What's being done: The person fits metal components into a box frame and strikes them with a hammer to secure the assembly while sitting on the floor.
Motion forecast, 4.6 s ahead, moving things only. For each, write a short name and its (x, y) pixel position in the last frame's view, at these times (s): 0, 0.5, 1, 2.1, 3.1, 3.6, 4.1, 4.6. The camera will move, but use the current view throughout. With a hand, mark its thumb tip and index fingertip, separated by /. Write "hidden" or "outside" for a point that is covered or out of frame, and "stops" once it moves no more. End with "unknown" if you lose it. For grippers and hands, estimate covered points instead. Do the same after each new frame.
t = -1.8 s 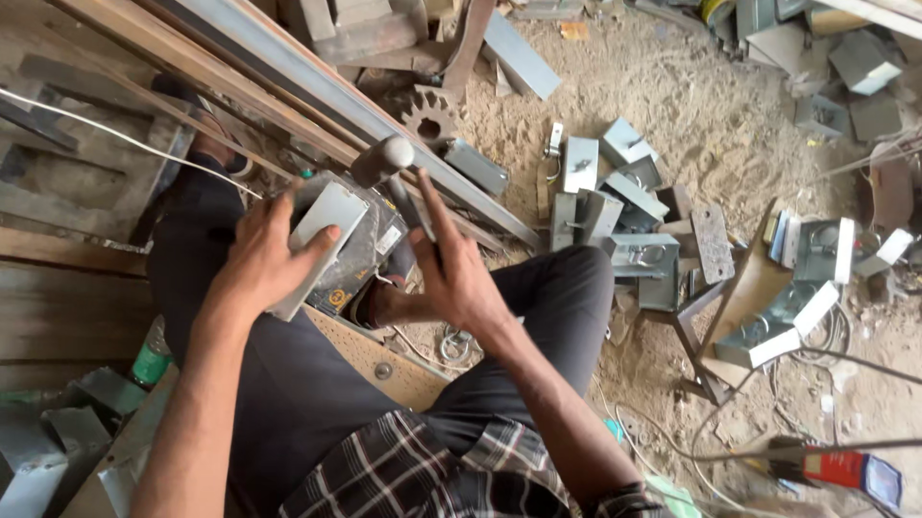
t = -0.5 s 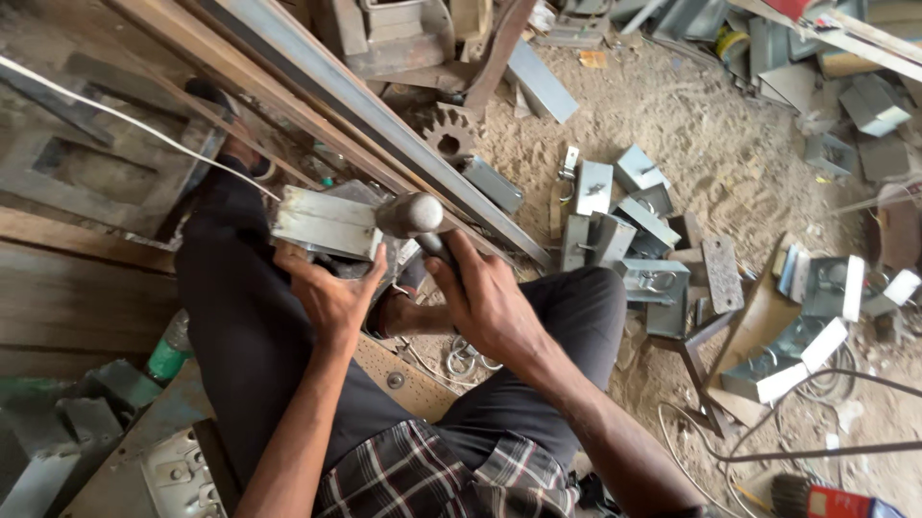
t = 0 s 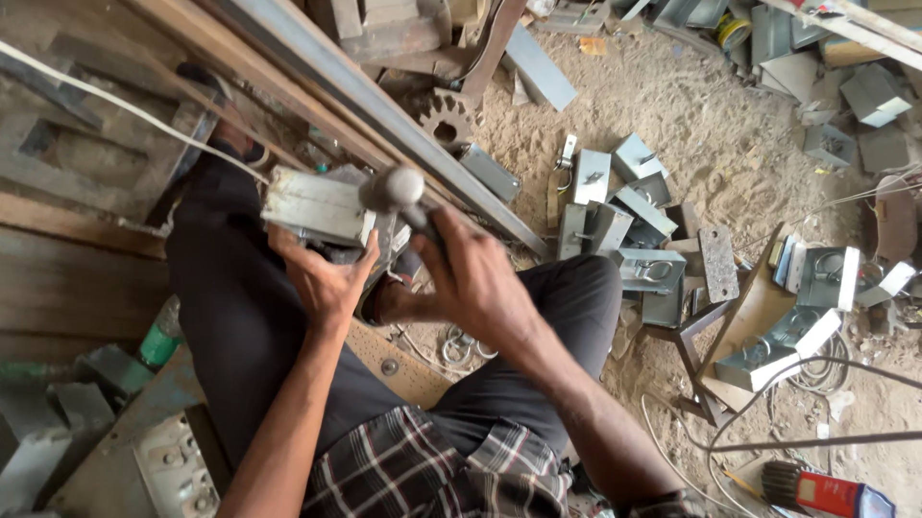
ball-peen hammer: (415, 217) (412, 222) (406, 220) (405, 260) (402, 262) (404, 265) (395, 272) (397, 272)
left hand: (376, 231)/(280, 213) (376, 235)/(278, 215) (373, 230)/(275, 212) (377, 234)/(277, 207) (363, 230)/(262, 209) (367, 233)/(267, 208) stops
right hand: (416, 254)/(433, 209) (427, 234)/(436, 235) (410, 236)/(423, 239) (406, 268)/(411, 258) (400, 270)/(400, 258) (402, 269)/(402, 265) (393, 275)/(397, 262) (394, 276)/(398, 262)

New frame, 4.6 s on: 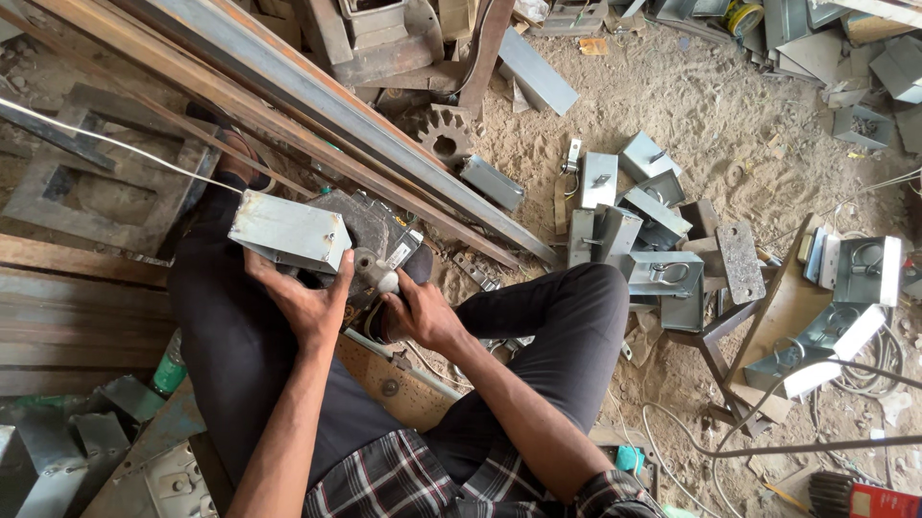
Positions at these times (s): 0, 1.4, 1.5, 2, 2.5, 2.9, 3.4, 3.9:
galvanized sheet-metal box: (290, 233) (309, 237) (294, 225) (310, 241) (283, 266) (380, 251) (432, 306) (396, 269)
ball-peen hammer: (388, 289) (397, 286) (398, 285) (381, 248) (333, 261) (421, 250) (447, 286) (439, 254)
left hand: (352, 254)/(258, 235) (273, 264)/(271, 215) (271, 270)/(268, 213) (320, 259)/(285, 243) (298, 291)/(260, 266) (410, 279)/(364, 228) (462, 301)/(417, 293) (406, 277)/(379, 231)
right hand: (384, 293)/(389, 280) (395, 289)/(401, 280) (394, 291)/(396, 277) (376, 256)/(386, 237) (333, 288)/(354, 252) (426, 275)/(435, 236) (463, 297)/(475, 278) (442, 265)/(449, 253)

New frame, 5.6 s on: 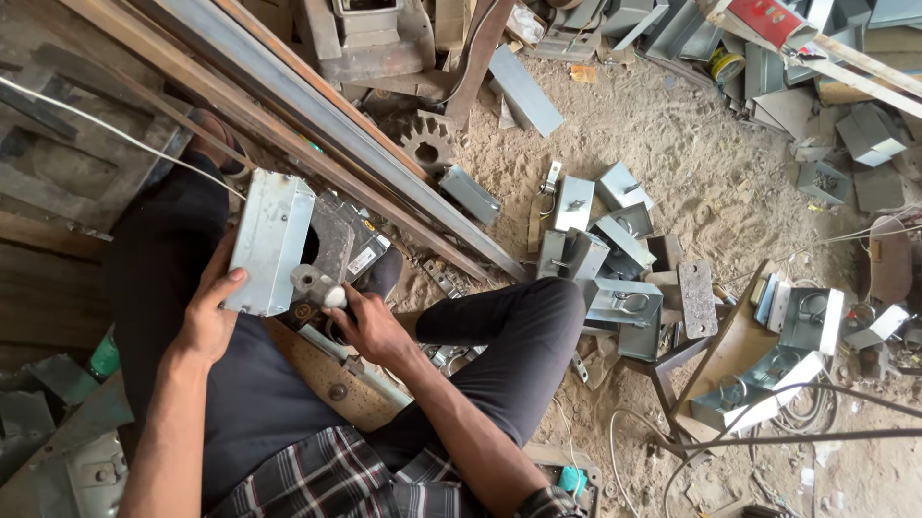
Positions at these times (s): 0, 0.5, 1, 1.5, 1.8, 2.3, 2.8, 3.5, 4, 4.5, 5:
galvanized sheet-metal box: (269, 243) (270, 247) (271, 246) (272, 244) (273, 241) (283, 235) (280, 234) (287, 241) (289, 234) (288, 240) (293, 234)
ball-peen hammer: (334, 305) (334, 307) (335, 308) (336, 304) (339, 299) (349, 280) (345, 257) (356, 205) (352, 194) (357, 228) (352, 297)
left hand: (239, 272)/(247, 225) (239, 275)/(247, 228) (240, 275)/(246, 227) (241, 272)/(245, 226) (256, 245)/(260, 215) (261, 219)/(264, 188) (256, 220)/(267, 186) (264, 223)/(271, 186) (269, 217)/(275, 182) (264, 223)/(271, 189) (263, 217)/(275, 191)
right hand: (330, 309)/(342, 279) (333, 314)/(343, 285) (332, 315)/(342, 286) (327, 309)/(342, 280) (334, 305)/(342, 287) (346, 278)/(348, 274) (343, 265)/(353, 266) (353, 214)/(370, 201) (350, 214)/(370, 223) (353, 241)/(368, 250) (348, 306)/(361, 290)

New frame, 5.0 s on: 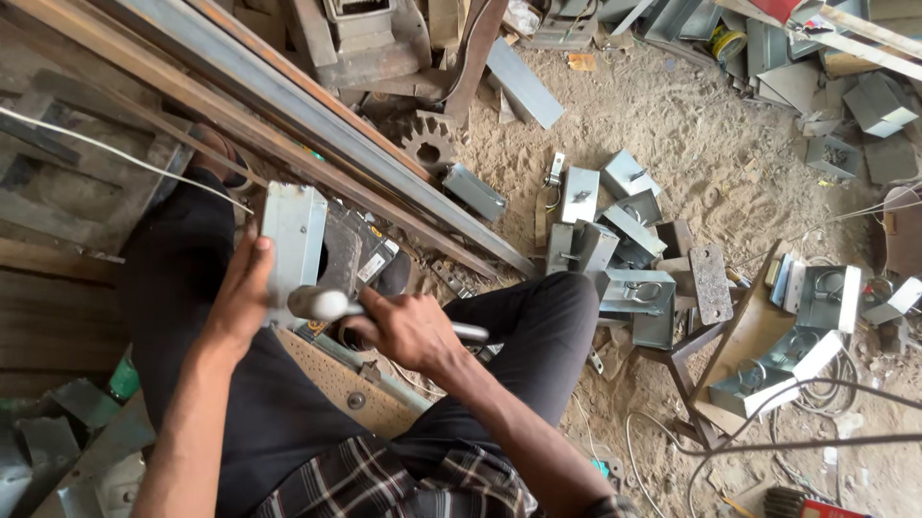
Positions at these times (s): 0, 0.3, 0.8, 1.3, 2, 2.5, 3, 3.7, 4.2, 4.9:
galvanized sheet-metal box: (292, 250) (299, 247) (319, 295) (302, 293) (291, 275) (284, 273) (293, 274) (283, 272) (285, 265) (286, 246)
ball-peen hammer: (356, 309) (410, 284) (417, 268) (423, 264) (420, 239) (377, 192) (390, 217) (383, 213) (367, 225) (378, 258)
left hand: (261, 235)/(271, 208) (303, 244)/(285, 199) (264, 322)/(320, 272) (260, 317)/(287, 215) (322, 263)/(280, 235) (316, 259)/(271, 231) (314, 263)/(279, 229) (314, 252)/(277, 233) (311, 249)/(276, 232) (301, 248)/(266, 239)
right hand: (352, 319)/(364, 301) (405, 288)/(407, 291) (419, 273)/(412, 291) (421, 271)/(416, 291) (421, 254)/(423, 241) (384, 204)/(392, 213) (392, 232)/(400, 238) (379, 230)/(392, 232) (361, 236)/(389, 242) (377, 269)/(377, 266)

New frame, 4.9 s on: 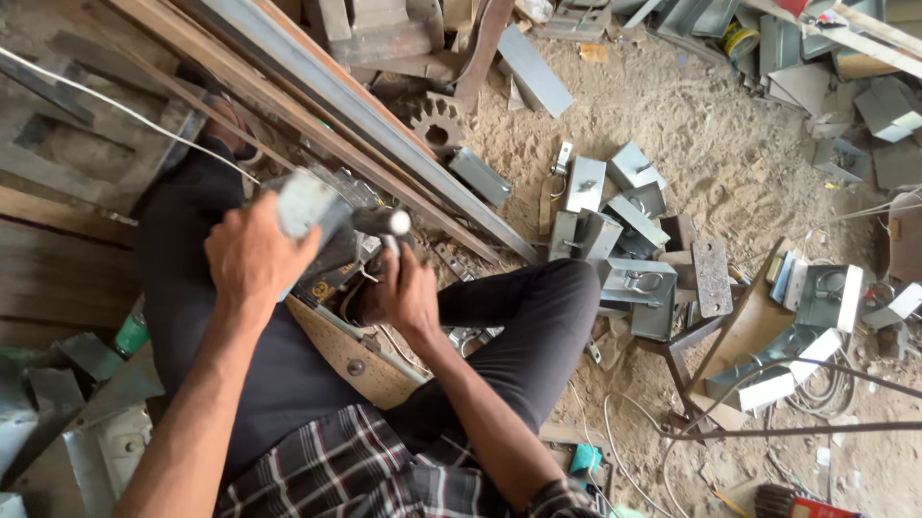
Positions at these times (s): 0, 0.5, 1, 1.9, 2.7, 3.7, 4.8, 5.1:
galvanized sheet-metal box: (300, 227) (284, 230) stops
ball-peen hammer: (390, 243) (364, 264) stops
left hand: (314, 230)/(280, 220) (311, 204)/(260, 217) (309, 202)/(259, 216) (312, 205)/(260, 218) (309, 204)/(259, 220) (312, 205)/(264, 217) stops
right hand: (390, 253)/(388, 251) (360, 274)/(369, 262) (360, 269)/(368, 260) (358, 270)/(367, 258) (359, 272)/(367, 261) stops

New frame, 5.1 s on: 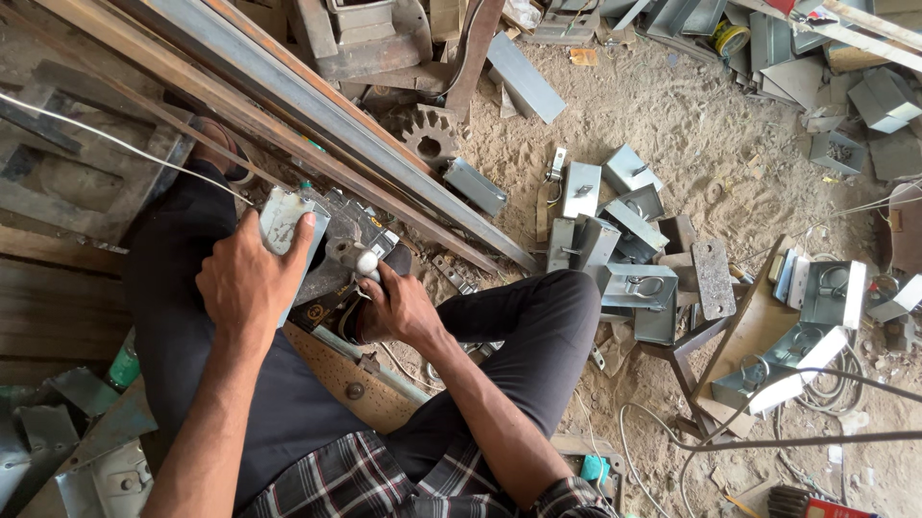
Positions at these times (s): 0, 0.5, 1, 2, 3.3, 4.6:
left hand: (313, 219)/(268, 234) (311, 219)/(266, 234) (312, 219)/(266, 231) (313, 220)/(271, 233) (296, 253)/(260, 229) (301, 248)/(259, 228)

